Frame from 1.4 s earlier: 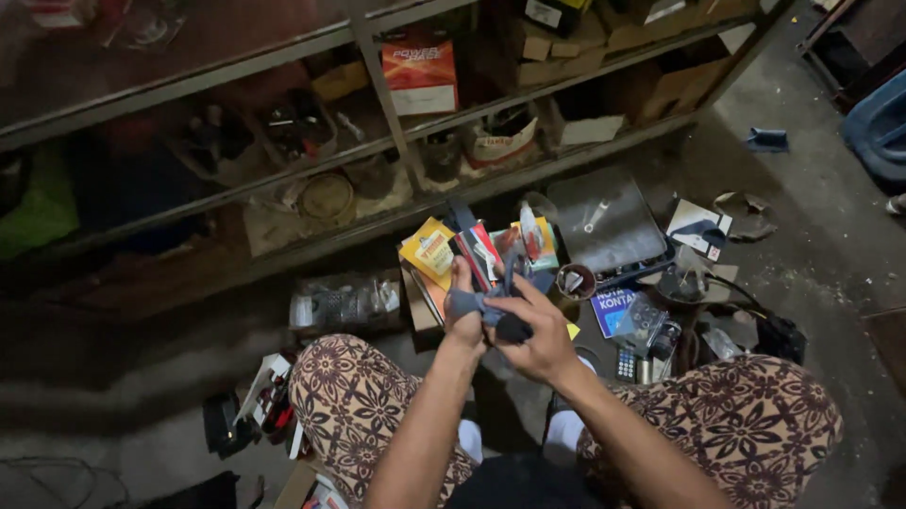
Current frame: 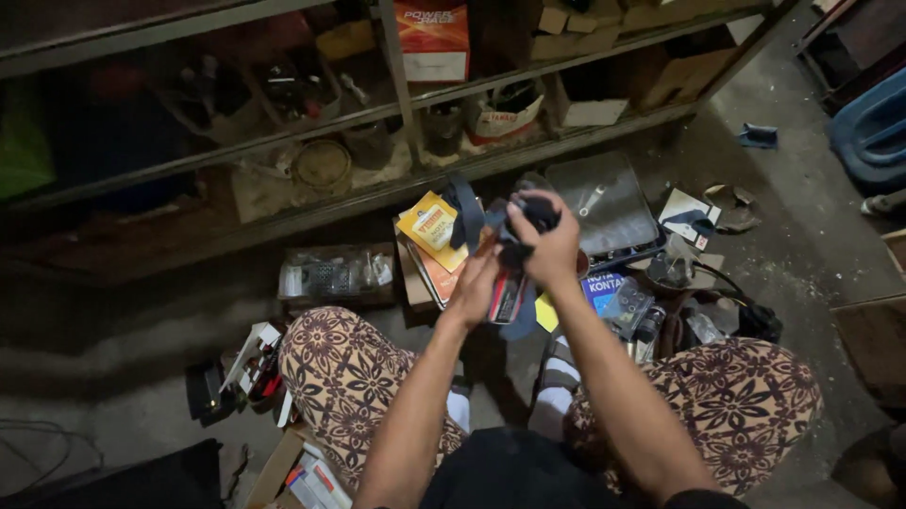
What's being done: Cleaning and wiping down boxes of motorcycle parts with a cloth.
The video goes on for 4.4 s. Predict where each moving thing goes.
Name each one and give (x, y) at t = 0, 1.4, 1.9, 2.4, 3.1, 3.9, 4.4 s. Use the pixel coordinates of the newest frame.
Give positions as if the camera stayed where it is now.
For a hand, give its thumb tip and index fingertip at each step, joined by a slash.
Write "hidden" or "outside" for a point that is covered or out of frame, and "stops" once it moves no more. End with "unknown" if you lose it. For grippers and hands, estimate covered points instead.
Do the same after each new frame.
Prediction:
dark blue cloth: (521, 229) (581, 238) (509, 233) (515, 211) (519, 229) (524, 249) (524, 272)
red and black parts box: (505, 294) (471, 248) (468, 263) (505, 287) (497, 291) (503, 299) (473, 260)
left hand: (502, 250)/(513, 224) (444, 227)/(450, 214) (441, 231)/(478, 203) (477, 235)/(505, 231) (484, 243)/(509, 236) (486, 247)/(513, 227) (475, 257)/(465, 222)
right hand: (520, 205)/(533, 191) (558, 226)/(568, 233) (500, 237)/(514, 231) (495, 216)/(510, 198) (504, 231)/(519, 211) (509, 251)/(524, 233) (508, 261)/(510, 255)

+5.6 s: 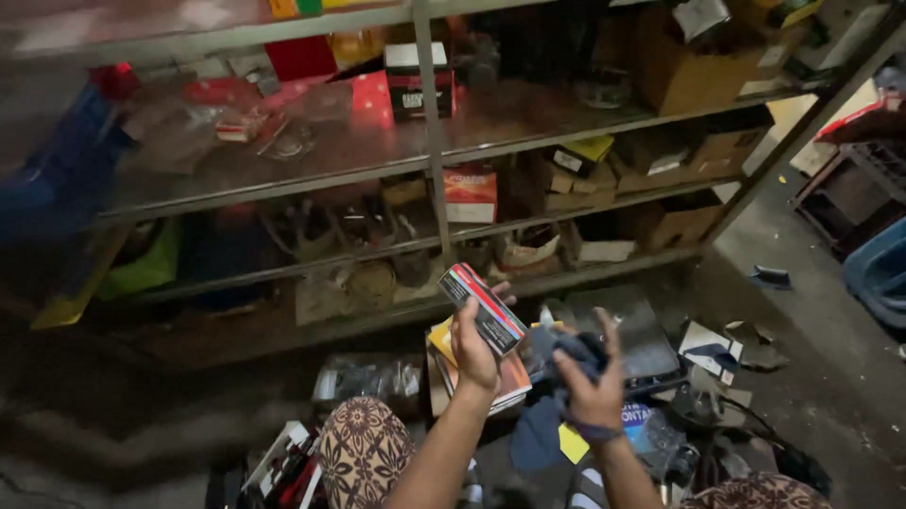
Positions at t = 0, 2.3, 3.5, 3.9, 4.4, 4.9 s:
dark blue cloth: (573, 359) outside (557, 391) (598, 432) (611, 457) (585, 346)
red and black parts box: (483, 308) outside hidden hidden hidden hidden
left hand: (469, 296)/(483, 278) (564, 364)/(573, 365) (533, 368)/(540, 364) (593, 414)/(594, 405) (573, 424)/(583, 431) (553, 403)/(552, 403)
right hand: (568, 351)/(594, 316) outside (561, 394)/(562, 368) (594, 424)/(601, 394) (600, 441)/(602, 433) (574, 345)/(591, 335)

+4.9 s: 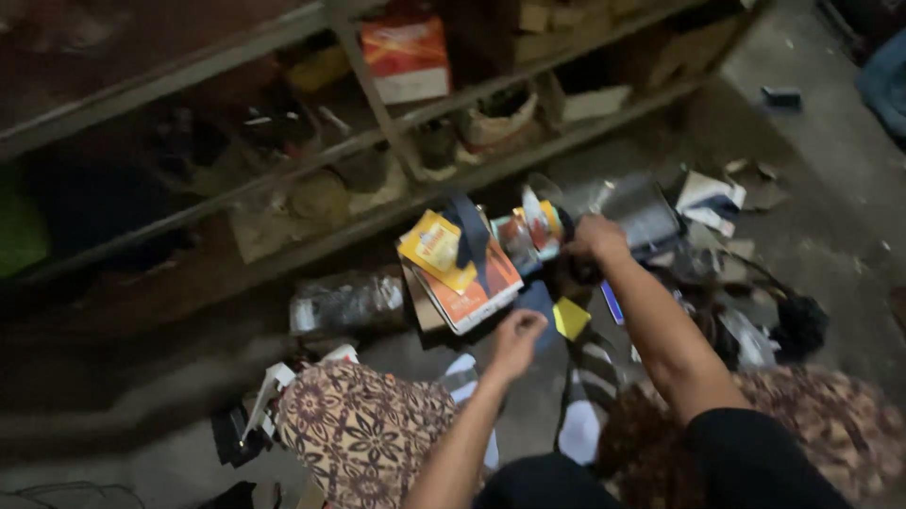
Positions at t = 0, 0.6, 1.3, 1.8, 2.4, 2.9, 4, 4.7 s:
dark blue cloth: (575, 247) (566, 240) (570, 239) (581, 262) (600, 245) (597, 249) (537, 267) (580, 249)
yellow and green sensor box: (535, 232) (535, 232) (535, 232) (540, 239) (554, 242) (514, 260) (532, 304) (543, 301)
left hand: (543, 321)/(542, 319) (557, 326)/(554, 321) (562, 264)/(539, 267) (555, 260)/(556, 261) (550, 277)/(545, 264) (470, 240)/(521, 225) (516, 266)/(539, 256) (517, 262)/(545, 257)
right hand: (563, 248)/(581, 234) (535, 240)/(556, 224) (552, 250)/(560, 237) (557, 250)/(576, 239) (581, 258)/(577, 245) (560, 260)/(572, 232) (530, 265)/(533, 242) (555, 252)/(572, 236)

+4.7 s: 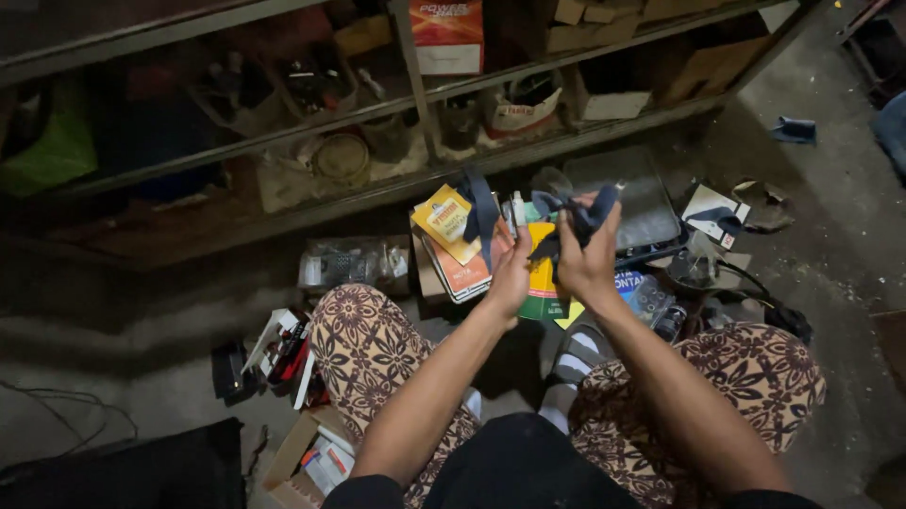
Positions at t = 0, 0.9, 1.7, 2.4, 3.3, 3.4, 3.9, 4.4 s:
dark blue cloth: (583, 218) (536, 257) (517, 271) (519, 259) (555, 256) (557, 262) (589, 236) (612, 227)
yellow and green sensor box: (542, 271) (524, 263) (522, 231) (522, 231) (552, 294) (555, 299) (551, 297) (548, 284)
left hand: (523, 229)/(548, 231) (506, 228)/(538, 231) (489, 220)/(516, 212) (526, 247)/(536, 226) (551, 321)/(542, 244) (555, 331)/(556, 266) (538, 337)/(542, 285) (535, 313)/(531, 267)
right hand: (560, 219)/(577, 205) (535, 249)/(541, 223) (514, 277)/(513, 239) (514, 270)/(513, 240) (545, 267)/(543, 250) (546, 279)/(538, 260) (572, 240)/(573, 238) (584, 234)/(585, 229)

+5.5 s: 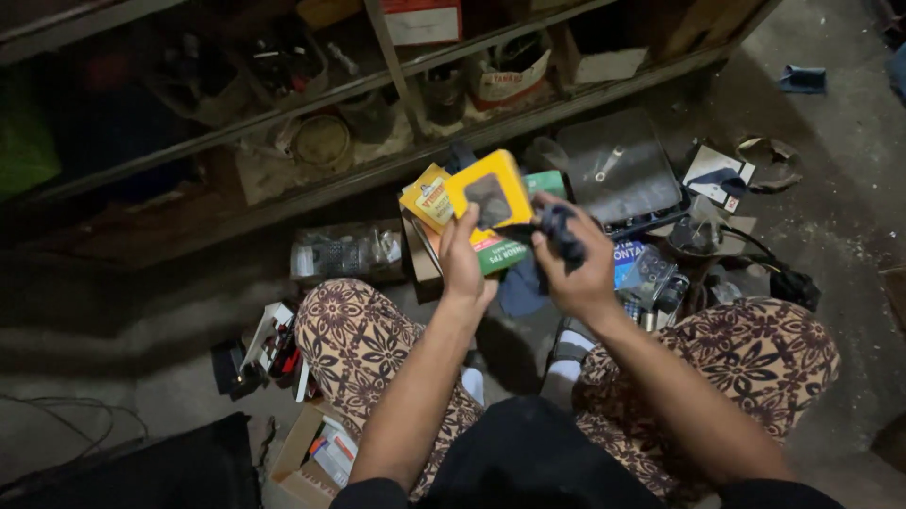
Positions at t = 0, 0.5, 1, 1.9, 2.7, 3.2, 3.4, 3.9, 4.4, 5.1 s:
dark blue cloth: (559, 233) (601, 215) (604, 211) (597, 206) (660, 183) (530, 259) (586, 217) (584, 247) (565, 256) (579, 251)
yellow and green sensor box: (491, 211) (515, 213) (539, 272) (536, 241) (549, 245) (504, 208) (507, 221) (503, 227) (503, 224) (509, 229)
left hand: (479, 207)/(488, 194) (504, 224)/(502, 200) (526, 243)/(521, 234) (511, 233)/(521, 239) (510, 234)/(519, 212) (473, 220)/(487, 221) (469, 226)/(495, 215) (466, 225)/(506, 210) (468, 226)/(498, 216) (473, 229)/(501, 221)
right hand: (537, 238)/(537, 219) (564, 208)/(590, 189) (568, 218)/(571, 211) (563, 193)/(569, 173) (645, 162)/(648, 140) (512, 262)/(513, 242) (556, 210)/(558, 190) (549, 246)/(564, 226) (538, 251)/(544, 247) (552, 245)/(562, 228)

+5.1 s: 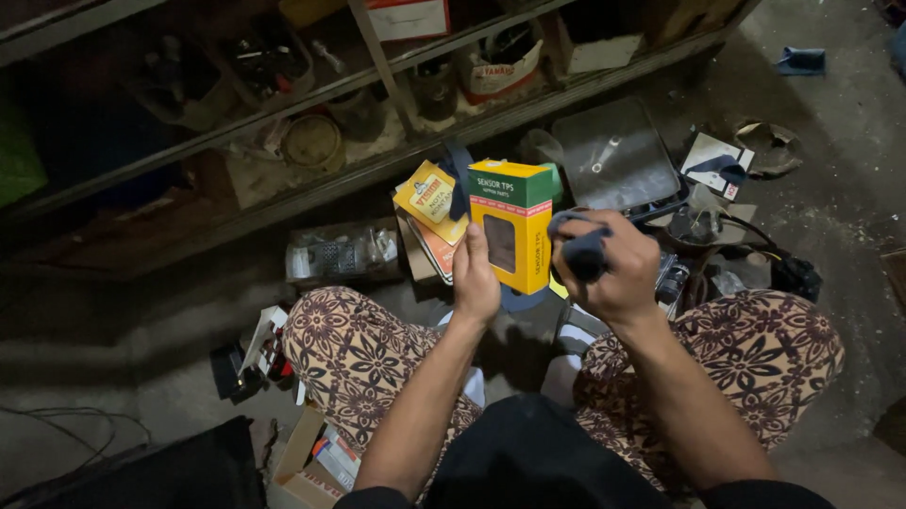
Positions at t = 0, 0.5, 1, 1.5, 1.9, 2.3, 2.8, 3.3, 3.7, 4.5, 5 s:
dark blue cloth: (582, 250) (566, 281) (617, 255) (583, 229) (552, 269) (533, 268) (665, 190) (617, 225) (588, 215) (548, 262) (579, 222)
yellow and green sensor box: (510, 226) (494, 214) (498, 215) (534, 228) (471, 203) (538, 213) (558, 260) (549, 234) (528, 254) (530, 302) (515, 250)
left hand: (472, 228)/(502, 218) (456, 221)/(485, 211) (458, 222)/(488, 211) (506, 245)/(495, 218) (448, 229)/(445, 212) (506, 239)/(498, 226) (539, 259)/(523, 235) (535, 239)/(533, 212) (487, 237)/(534, 209) (531, 271)/(537, 255) (494, 259)/(494, 211)
right hand: (554, 244)/(564, 227) (538, 304)/(538, 288) (561, 279)/(561, 269) (565, 211)/(576, 190) (536, 266)/(535, 250) (520, 266)/(517, 254) (626, 182)/(624, 178) (590, 210)/(583, 191) (572, 198)/(582, 176) (526, 238)/(528, 216) (557, 212)/(551, 204)

